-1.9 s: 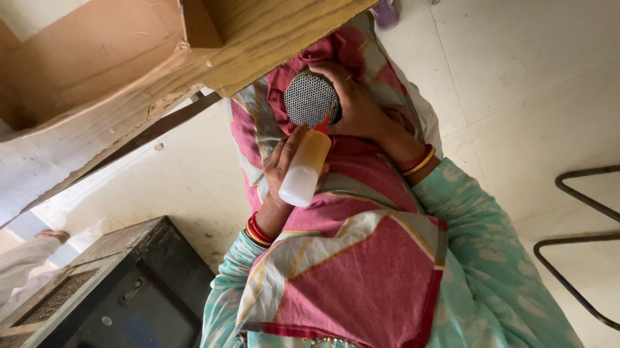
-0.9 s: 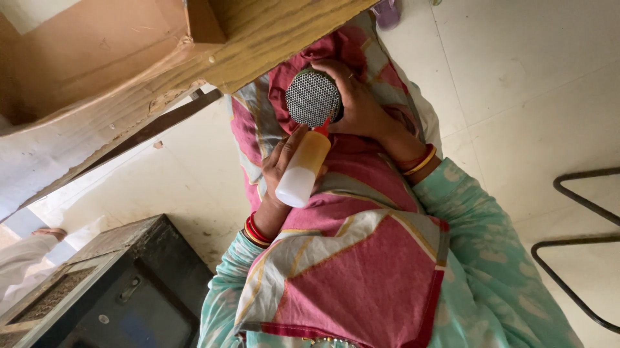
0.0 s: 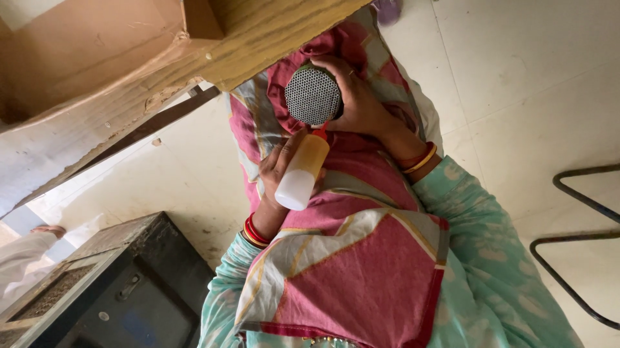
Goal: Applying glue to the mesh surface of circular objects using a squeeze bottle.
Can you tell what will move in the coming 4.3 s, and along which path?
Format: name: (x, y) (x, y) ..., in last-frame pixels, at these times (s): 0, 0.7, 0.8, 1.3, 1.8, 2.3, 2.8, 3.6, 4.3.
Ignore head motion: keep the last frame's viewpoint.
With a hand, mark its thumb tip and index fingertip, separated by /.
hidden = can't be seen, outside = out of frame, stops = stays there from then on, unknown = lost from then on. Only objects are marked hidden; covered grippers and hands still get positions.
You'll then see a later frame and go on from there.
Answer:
glue squeeze bottle with red nozzle: (302, 170) (300, 154) (300, 152) (303, 153) (303, 154) (303, 156) stops
left hand: (328, 165)/(301, 130) (329, 149)/(297, 111) (328, 145)/(296, 110) (329, 142)/(301, 112) (329, 145)/(299, 111) (327, 149)/(298, 114) (327, 148)/(301, 118) stops

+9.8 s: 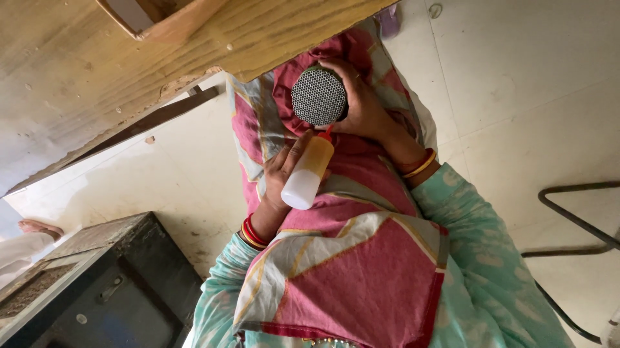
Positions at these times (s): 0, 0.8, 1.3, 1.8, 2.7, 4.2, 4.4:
glue squeeze bottle with red nozzle: (308, 171) (304, 173) (256, 160) (254, 152) (275, 133) (248, 135) (224, 143)
round mesh-topped bundle with pink band: (318, 96) (319, 92) (334, 94) outside outside hidden hidden
round mesh-topped bundle with green band: hidden hidden hidden outside outside (340, 114) (320, 105)
left hand: (330, 168)/(306, 131) (328, 170)/(302, 134) (260, 169)/(274, 169) (251, 159)/(265, 135) (274, 133)/(295, 120) (235, 135)/(264, 119) (215, 148)/(242, 124)
right hand: (315, 128)/(324, 62) (317, 126)/(325, 59) (321, 130)/(351, 57) outside (331, 120)/(332, 102) (324, 164)/(395, 66) (314, 148)/(339, 62)

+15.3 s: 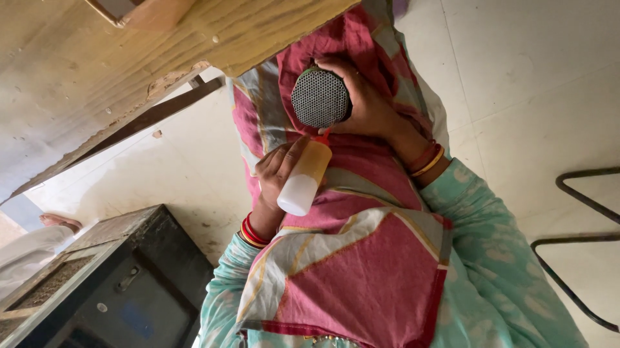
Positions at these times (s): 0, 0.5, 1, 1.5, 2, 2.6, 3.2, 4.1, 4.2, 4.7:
glue squeeze bottle with red nozzle: (305, 177) (306, 179) (305, 180) (304, 179) (304, 178) (297, 155) stops
left hand: (325, 168)/(304, 135) (322, 168)/(305, 138) (322, 166)/(306, 137) (320, 166)/(305, 137) (317, 168)/(304, 139) (327, 148)/(292, 112) stops

